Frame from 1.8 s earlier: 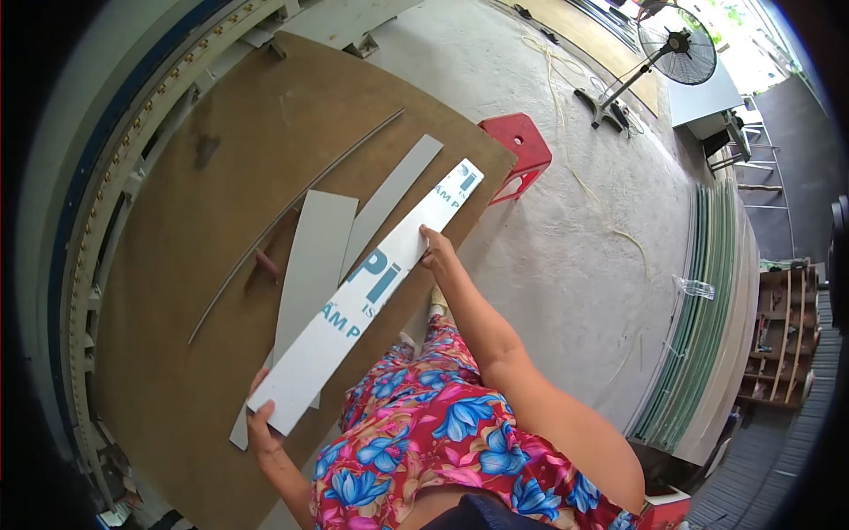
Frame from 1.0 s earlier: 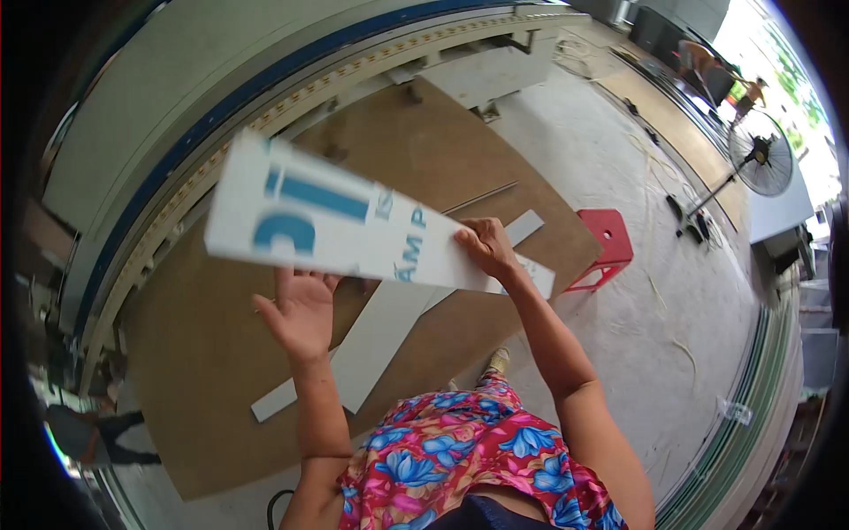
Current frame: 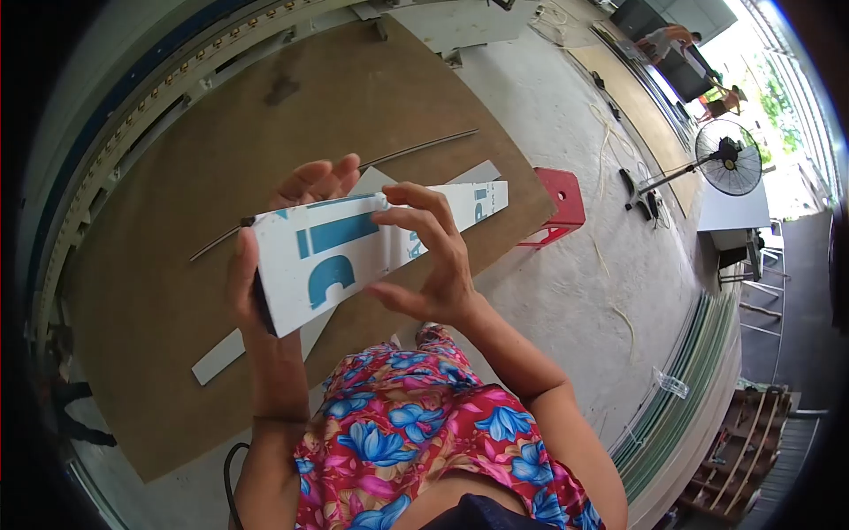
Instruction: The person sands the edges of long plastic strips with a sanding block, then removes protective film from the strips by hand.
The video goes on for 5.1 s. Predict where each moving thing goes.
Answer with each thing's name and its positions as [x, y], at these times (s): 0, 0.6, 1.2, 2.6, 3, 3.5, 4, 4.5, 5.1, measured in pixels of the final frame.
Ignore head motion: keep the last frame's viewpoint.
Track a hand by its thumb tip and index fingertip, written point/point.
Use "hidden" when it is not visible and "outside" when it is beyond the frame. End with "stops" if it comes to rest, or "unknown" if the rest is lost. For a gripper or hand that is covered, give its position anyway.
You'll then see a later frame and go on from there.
long white plastic strip: [391, 232] [541, 309] [601, 269] [562, 263] [562, 243] [557, 244] [566, 246] [609, 208] [615, 174]
clear protective film with blue print: [391, 232] hidden hidden [590, 254] [575, 241] [571, 241] [562, 250] [612, 209] [627, 168]
left hand: [225, 228]/[326, 166] [634, 261]/[626, 196] [694, 227]/[663, 166] [657, 225]/[635, 166] [655, 190]/[627, 142] [665, 204]/[631, 140] [650, 192]/[615, 130] [660, 126]/[624, 110] [675, 103]/[633, 96]
right hand: [370, 285]/[382, 216] [571, 279]/[637, 218] [622, 234]/[656, 226] [596, 271]/[597, 282] [564, 238]/[593, 229] [549, 258]/[560, 261] [552, 267]/[572, 265] [524, 256]/[573, 225] [558, 224]/[585, 222]

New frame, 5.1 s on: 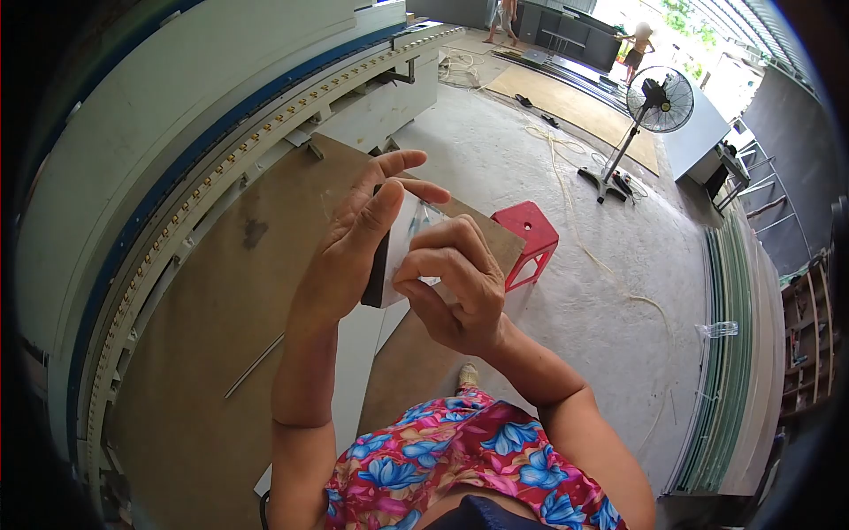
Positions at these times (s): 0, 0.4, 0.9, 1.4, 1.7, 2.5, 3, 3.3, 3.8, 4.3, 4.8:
long white plastic strip: [411, 232] [391, 224] [381, 224] [338, 243] [319, 247] [302, 235] [287, 261] [283, 267] [299, 284] [354, 278] [295, 262]
clear protective film with blue print: [419, 223] [391, 224] [391, 216] [346, 232] [327, 246] [303, 234] [291, 260] [287, 267] [313, 275] [346, 286] [284, 272]
left hand: [393, 176]/[422, 161] [337, 145]/[373, 139] [356, 160]/[392, 151] [313, 181]/[350, 163] [276, 191]/[314, 174] [237, 174]/[276, 162] [239, 194]/[278, 180] [233, 204]/[277, 185] [238, 231]/[284, 216] [286, 302]/[305, 263] [202, 317]/[217, 226]
right hand: [400, 280]/[405, 273] [387, 326]/[401, 290] [372, 271]/[372, 255] [347, 277]/[342, 269] [337, 290]/[331, 285] [338, 271]/[330, 258] [276, 236]/[270, 225] [276, 248]/[277, 243] [326, 270]/[318, 267] [345, 279]/[340, 273] [304, 276]/[297, 266]

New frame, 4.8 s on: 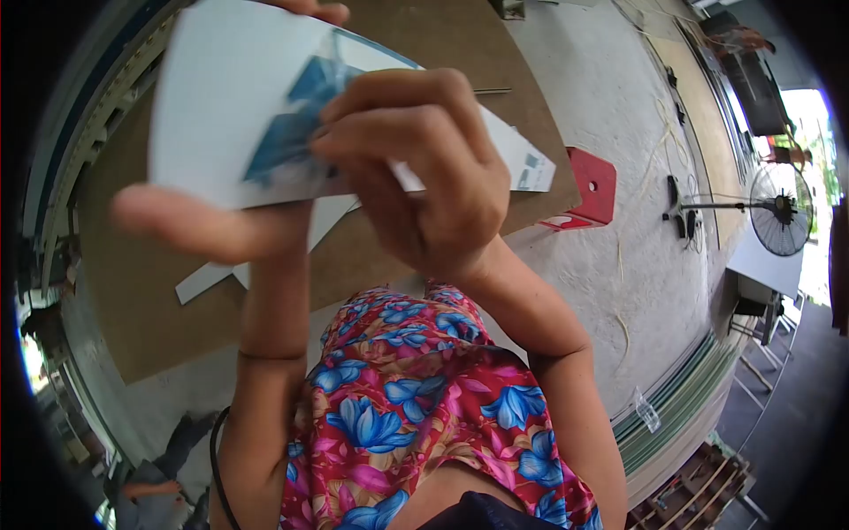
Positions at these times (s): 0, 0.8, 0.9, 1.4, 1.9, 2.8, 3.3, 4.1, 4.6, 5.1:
long white plastic strip: [345, 113] [459, 29] [484, 27] [528, 47] [484, 53] [473, 57] [462, 64] [430, 61] [468, 78] [471, 75]
clear protective film with blue print: [312, 126] [477, 110] [482, 116] [491, 140] [483, 181] [494, 157] [458, 204] [459, 209] [474, 213] [475, 210]
right hand: [348, 146]/[343, 132] [511, 200]/[523, 197] [513, 204]/[524, 202] [523, 218]/[526, 213] [517, 252]/[518, 253] [445, 170]/[455, 142] [443, 155]/[454, 149] [441, 159]/[452, 156] [461, 158]/[466, 145] [461, 160]/[468, 155]

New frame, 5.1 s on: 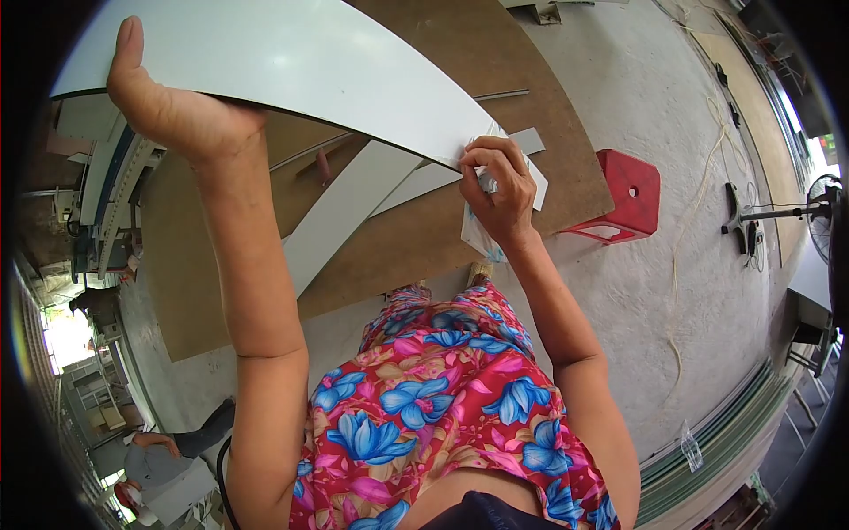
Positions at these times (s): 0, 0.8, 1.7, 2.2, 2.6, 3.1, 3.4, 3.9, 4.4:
long white plastic strip: [358, 77] [341, 73] [304, 76] [294, 71] [292, 64] [292, 70] [302, 58] [347, 94] [289, 174]
clear protective film with blue print: [483, 219] [477, 210] [493, 155] [488, 145] [494, 158] [498, 163] [503, 156] [527, 175] [491, 212]
right hand: [467, 166]/[470, 161] [452, 173]/[467, 163] [449, 178]/[454, 172] [452, 186]/[454, 179] [486, 182]/[495, 179] [506, 168]/[512, 168] [488, 167]/[509, 169] [503, 190]/[503, 200] [543, 232]/[546, 251]

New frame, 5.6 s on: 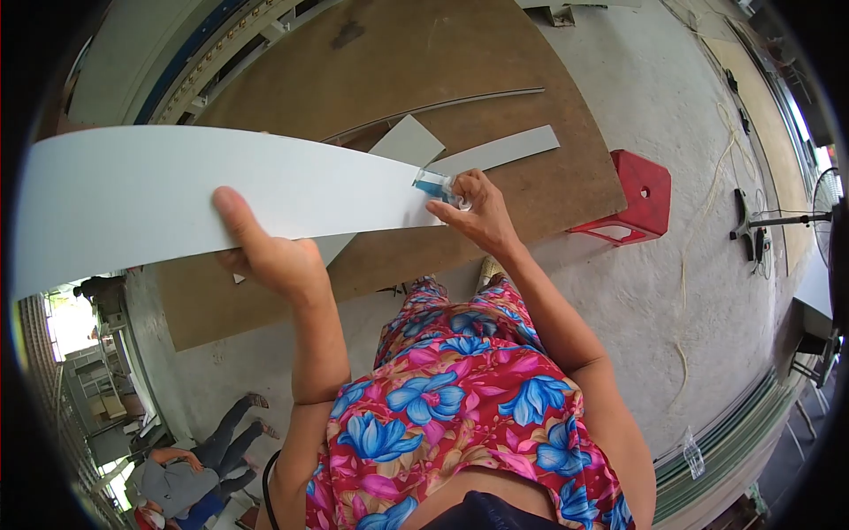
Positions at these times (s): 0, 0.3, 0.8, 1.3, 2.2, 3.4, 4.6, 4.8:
long white plastic strip: [252, 185] [253, 172] [259, 170] [282, 172] [286, 186] [322, 250] [350, 202] [369, 197]
clear protective film with blue print: [440, 189] [444, 209] [460, 224] [486, 227] [486, 241] [586, 262] [639, 331] [632, 339]
left hand: [222, 187]/[209, 172] [252, 176]/[261, 157] [271, 178]/[276, 157] [251, 169]/[262, 152] [261, 187]/[241, 168] [103, 267]/[113, 246] [287, 237]/[299, 238] [305, 234]/[319, 237]
right hand: [444, 205]/[455, 196] [437, 197]/[450, 200] [444, 185]/[451, 195] [497, 221]/[499, 227] [486, 232]/[498, 240] [603, 263]/[603, 274] [640, 327]/[640, 340] [635, 328]/[638, 339]

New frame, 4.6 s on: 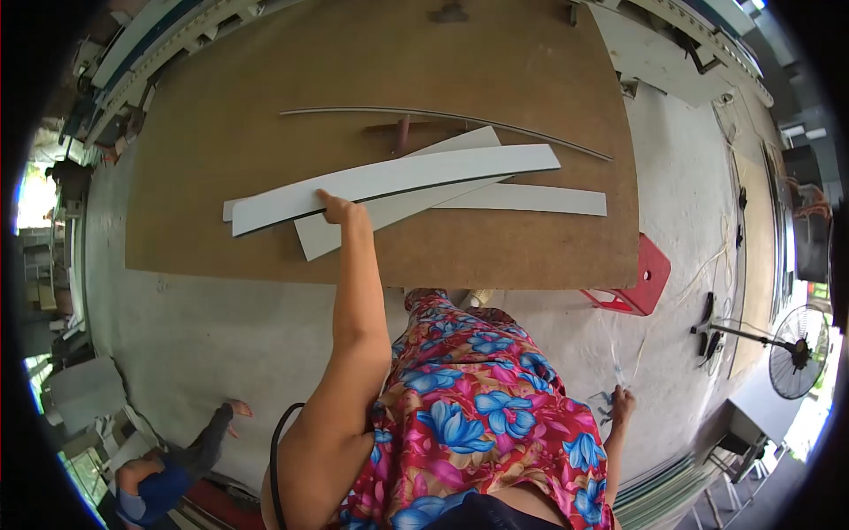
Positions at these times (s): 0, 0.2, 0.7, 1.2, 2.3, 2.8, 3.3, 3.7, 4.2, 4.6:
clear protective film with blue print: [614, 387] [609, 392] [526, 305] [499, 287] [457, 361] [466, 377] [471, 387] hidden hidden hidden
left hand: [318, 188]/[327, 194] [331, 192]/[341, 200] [529, 277]/[522, 245] [510, 289]/[498, 286] [460, 368]/[454, 347] [414, 375]/[399, 355] [426, 392]/[416, 381] [424, 389]/[416, 379] [433, 373]/[426, 359] [414, 290]/[400, 258]
right hand: [617, 384]/[612, 395] [614, 383]/[613, 394] [540, 281]/[544, 293] [514, 276]/[512, 279] [471, 352]/[449, 342] [412, 372]/[406, 369] [461, 367]/[474, 374] [466, 295]/[466, 289] [479, 372]/[480, 376] [498, 336]/[500, 339]

